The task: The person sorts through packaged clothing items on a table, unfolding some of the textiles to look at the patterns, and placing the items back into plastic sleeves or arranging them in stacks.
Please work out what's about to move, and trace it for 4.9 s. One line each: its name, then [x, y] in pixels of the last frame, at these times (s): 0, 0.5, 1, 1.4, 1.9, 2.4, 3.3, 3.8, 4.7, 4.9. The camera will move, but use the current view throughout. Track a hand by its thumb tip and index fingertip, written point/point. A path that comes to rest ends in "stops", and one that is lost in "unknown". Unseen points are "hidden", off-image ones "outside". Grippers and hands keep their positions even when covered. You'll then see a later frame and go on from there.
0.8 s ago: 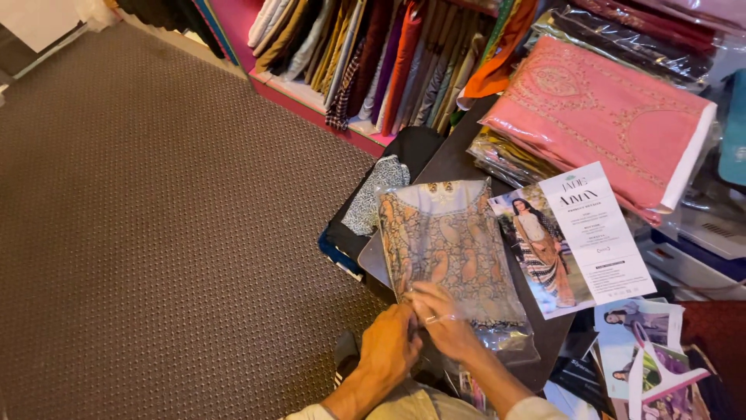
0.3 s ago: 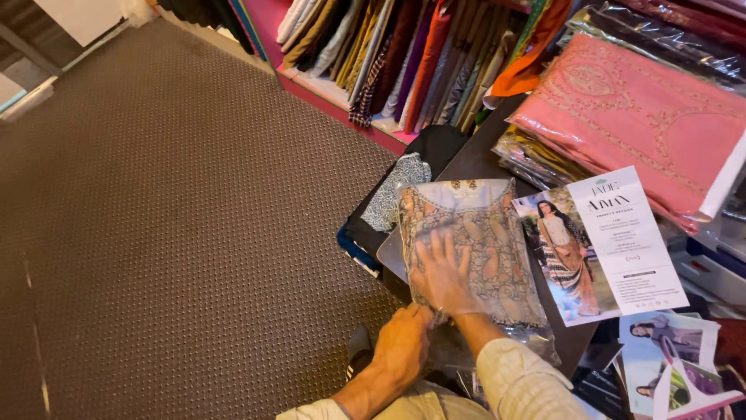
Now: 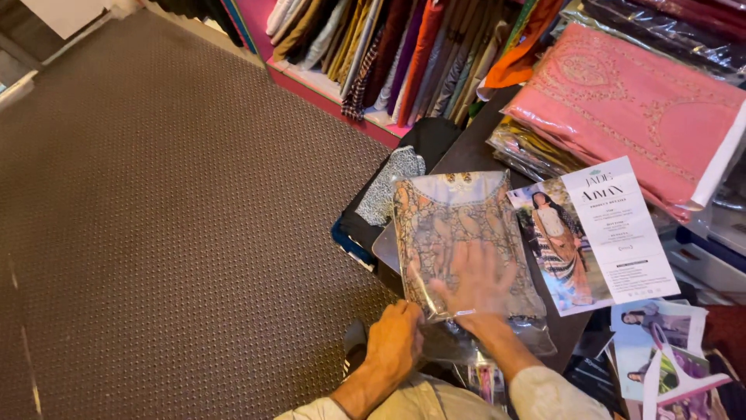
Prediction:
Jade Aiman printed product card: [592, 236] [590, 240] [618, 252] [521, 413] [515, 355] [472, 273] [455, 236] [457, 229] [457, 238] [455, 239]
left hand: [414, 334]/[418, 324] [437, 332]/[428, 309] [439, 312]/[431, 302] [451, 304]/[439, 297] [426, 318]/[439, 302] [423, 325]/[435, 321] [393, 335]/[410, 314] [406, 351]/[405, 303] [395, 278]/[385, 282] [421, 312]/[419, 311]
right hand: [431, 280]/[463, 242] [606, 307]/[637, 321] [640, 321]/[654, 308] outside/[562, 410] [547, 412]/[562, 403] [472, 337]/[469, 326] [482, 309]/[496, 267] [473, 357]/[477, 321] [502, 311]/[508, 311] [499, 310]/[504, 312]

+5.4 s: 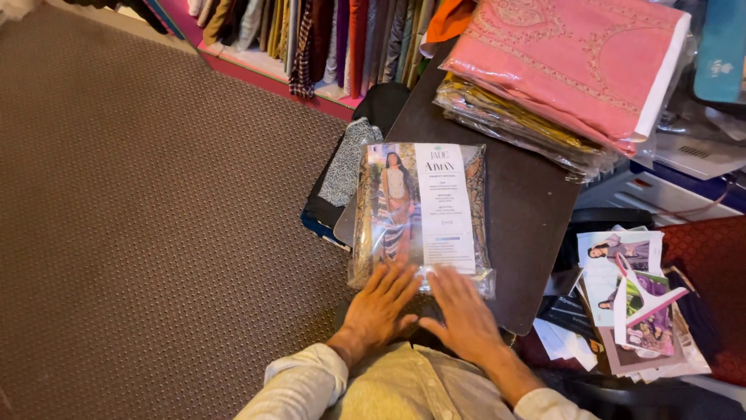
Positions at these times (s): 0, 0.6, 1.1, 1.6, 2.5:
paisley garment in clear plastic sleeve: [422, 217] [424, 220] [432, 223] [484, 207] [561, 52]
left hand: [417, 317]/[421, 278] [379, 269]/[379, 273] [405, 276]/[409, 277] [389, 240]/[365, 201] [492, 48]/[487, 24]
right hand: [419, 321]/[428, 271] [441, 305]/[463, 264] [457, 296]/[445, 267] [550, 250]/[553, 244] [649, 64]/[638, 78]

